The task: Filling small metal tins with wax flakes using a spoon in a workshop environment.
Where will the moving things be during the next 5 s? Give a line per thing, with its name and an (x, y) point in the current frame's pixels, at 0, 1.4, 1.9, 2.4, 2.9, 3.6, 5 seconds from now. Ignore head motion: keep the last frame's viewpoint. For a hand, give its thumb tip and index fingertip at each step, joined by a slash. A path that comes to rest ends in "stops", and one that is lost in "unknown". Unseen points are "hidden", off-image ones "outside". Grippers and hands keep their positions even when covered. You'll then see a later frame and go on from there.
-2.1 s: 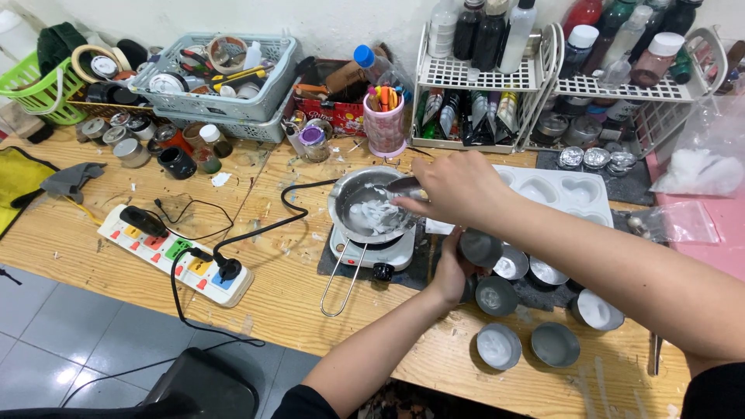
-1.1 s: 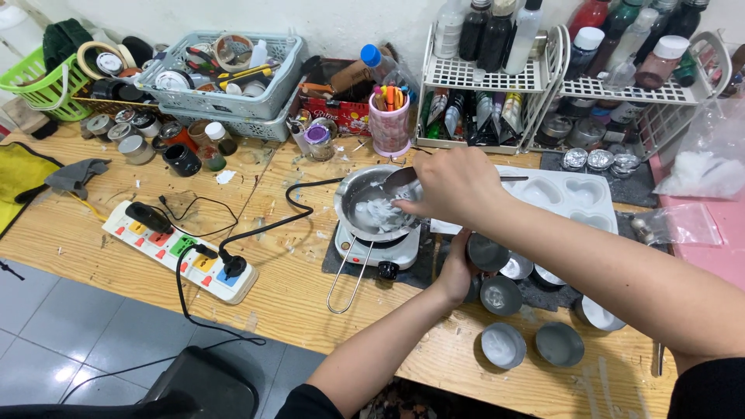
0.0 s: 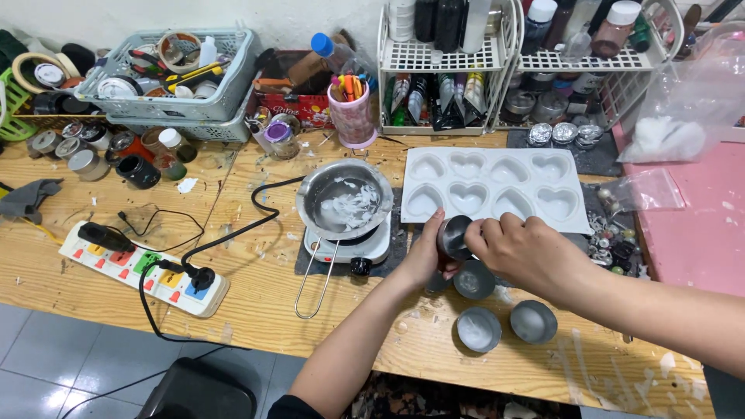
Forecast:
metal spoon: (459, 240) (459, 225) (359, 172) (360, 172) (358, 175) (357, 176) (366, 169)
left hand: (436, 210)/(458, 250) (436, 227)/(453, 207) (422, 211)/(446, 210) (433, 213)/(457, 207) (430, 214)/(457, 219) stops
right hand: (507, 246)/(483, 222) (470, 231)/(474, 255) (359, 204)/(385, 177) (356, 198)/(395, 175) (346, 196)/(401, 184) (349, 209)/(403, 179) (363, 190)/(366, 175)

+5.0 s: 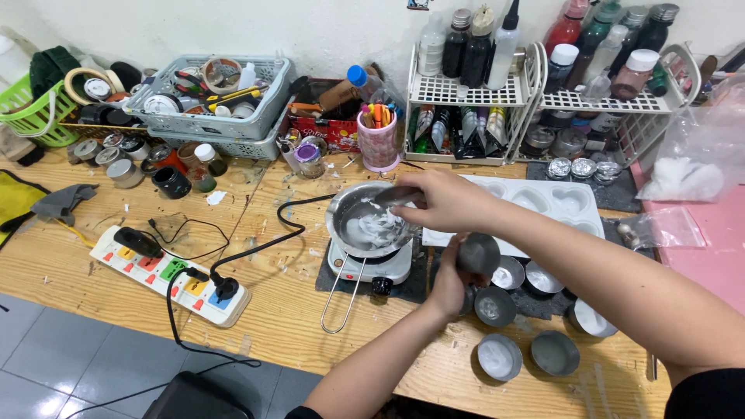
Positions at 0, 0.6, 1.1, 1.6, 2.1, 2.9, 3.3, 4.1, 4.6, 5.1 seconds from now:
metal spoon: (398, 196) (496, 249) (487, 262) (494, 262) (496, 248) (495, 261) (504, 265) (499, 248) stops
small round metal tin: (477, 254) (474, 259) (479, 266) (484, 272) (486, 249) (486, 275) (492, 276) (486, 255) (486, 271) (480, 263)
left hand: (450, 239)/(481, 244) (446, 237)/(480, 243) (459, 250)/(482, 252) (467, 249)/(491, 263) (474, 246)/(479, 235) (475, 253)/(492, 262) (480, 253)/(498, 265) (493, 259)/(488, 238) (474, 247)/(491, 261) (464, 235)/(495, 258)
right hand: (395, 215)/(398, 201) (545, 265)/(535, 244) (523, 272)/(522, 267) (525, 272)/(517, 262) (525, 262)/(524, 254) (529, 277)/(522, 264) (519, 272)/(522, 271) (516, 259)/(525, 258) (526, 272)/(521, 265) (538, 269)/(539, 262)

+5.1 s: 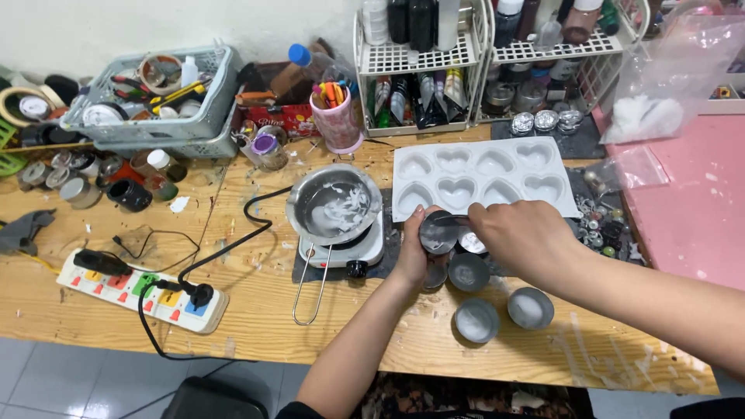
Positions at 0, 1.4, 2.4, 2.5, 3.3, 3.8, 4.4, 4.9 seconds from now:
metal spoon: (449, 221) (358, 181) (370, 175) (372, 171) (460, 225) (453, 236) (443, 254) (453, 251)
small round metal tin: (438, 233) (445, 230) (438, 229) (434, 227) (450, 231) (446, 239) (444, 253) (450, 252)
left hand: (418, 207)/(451, 226) (419, 209)/(443, 213) (410, 209)/(444, 223) (407, 208)/(446, 223) (430, 231)/(445, 211) (421, 224)/(447, 220) (442, 221)/(468, 243) (441, 223)/(462, 242)
right hand: (491, 231)/(491, 224) (363, 192)/(384, 184) (361, 191)/(403, 177) (365, 188)/(401, 176) (479, 233)/(493, 232) (477, 247)/(483, 249) (479, 264)/(482, 259) (488, 250)/(487, 245)

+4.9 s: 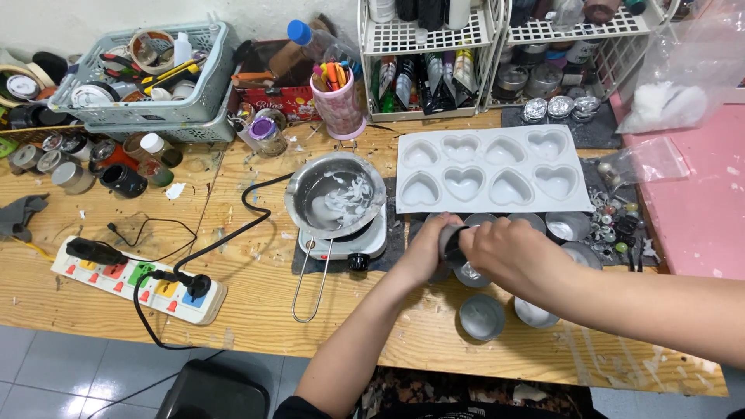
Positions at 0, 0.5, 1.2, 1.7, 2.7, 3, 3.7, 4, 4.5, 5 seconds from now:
metal spoon: (455, 244) (466, 238) (400, 177) (352, 177) (347, 163) (349, 162) (344, 159) (343, 163) (347, 174) (340, 167)
small round metal tin: (452, 243) (457, 240) (434, 219) (442, 225) stops
left hand: (443, 213)/(465, 233) (439, 215)/(460, 231) (406, 207)/(432, 208) (412, 207)/(436, 211) (412, 205)/(437, 198) (411, 206)/(436, 195) (413, 205)/(437, 197) (410, 201)/(440, 199) (412, 201)/(443, 201) (417, 200)/(442, 204)
right hand: (492, 244)/(491, 239) (464, 250)/(479, 259) (407, 181)/(423, 201) (348, 198)/(378, 168) (337, 191)/(384, 183) (338, 189)/(383, 181) (340, 188)/(337, 171) (337, 188)/(336, 172) (339, 193)/(333, 178) (330, 205)/(337, 176)

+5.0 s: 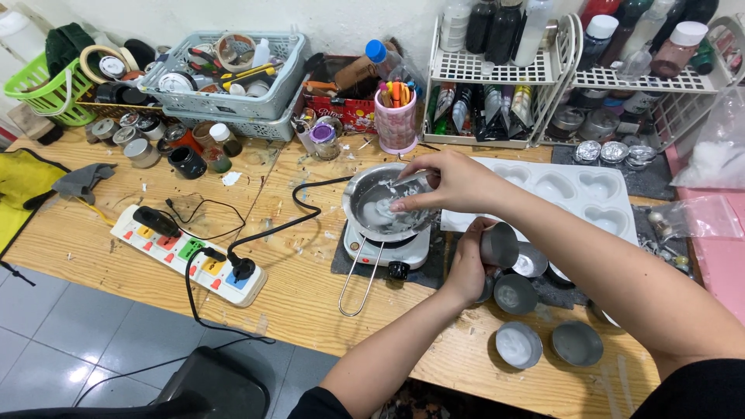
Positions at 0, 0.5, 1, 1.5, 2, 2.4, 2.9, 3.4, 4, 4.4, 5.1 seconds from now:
metal spoon: (412, 178) (471, 177) (541, 242) (517, 255) (508, 259) (521, 260) (521, 259) (519, 270) (533, 263) (475, 181) (435, 180)
small round metal tin: (498, 246) (498, 247) (503, 251) (509, 253) (499, 257) (510, 256) (514, 258) (518, 265) (526, 259) (505, 246) (503, 245)
left hand: (474, 221)/(498, 229) (470, 222)/(508, 232) (478, 227)/(516, 238) (489, 236)/(513, 233) (480, 224)/(512, 246) (491, 227)/(516, 243) (497, 227)/(520, 249) (506, 235)/(527, 258) (505, 236)/(530, 242) (484, 234)/(494, 222) (474, 222)/(504, 222)
right hand: (399, 212)/(405, 187) (494, 177)/(474, 164) (568, 254)/(567, 242) (558, 267)/(550, 256) (542, 281)/(539, 271) (560, 272)/(558, 260) (537, 278)/(538, 270) (529, 282)/(526, 281) (531, 266)/(534, 290) (478, 184)/(471, 199) (422, 199)/(455, 177)

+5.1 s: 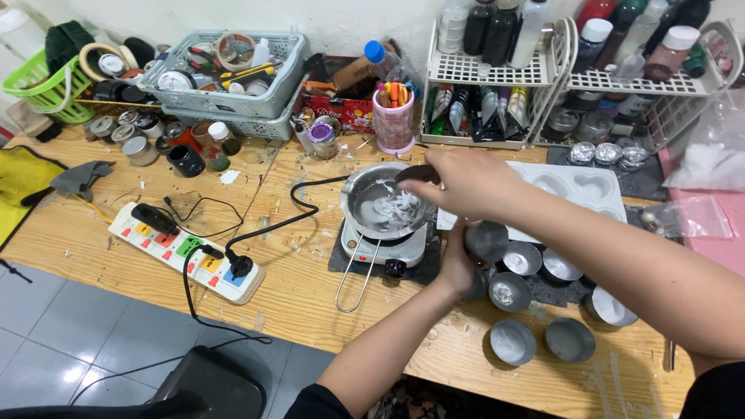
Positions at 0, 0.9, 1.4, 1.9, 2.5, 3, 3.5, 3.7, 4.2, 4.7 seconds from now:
metal spoon: (417, 176) (508, 240) (504, 252) (503, 263) (498, 240) (413, 185) (490, 206) (532, 237) (502, 268) (502, 264)
small round metal tin: (485, 240) (500, 244) (500, 255) (496, 268) (492, 254) (499, 255) (499, 249) (504, 256) (495, 268) (496, 266)
left hand: (458, 218)/(487, 218) (484, 246)/(491, 222) (480, 231)/(507, 242) (494, 236)/(516, 259) (477, 230)/(498, 252) (478, 224)/(500, 244) (481, 223)/(504, 258) (488, 223)/(502, 271) (487, 235)/(504, 257) (487, 235)/(503, 266)
right hand: (404, 193)/(437, 173) (520, 245)/(529, 248) (535, 267)/(529, 265) (531, 286)/(526, 274) (502, 238)/(506, 251) (402, 202)/(437, 176) (510, 208)/(508, 201) (565, 244)/(545, 227) (535, 276)/(536, 269) (528, 291)/(515, 276)

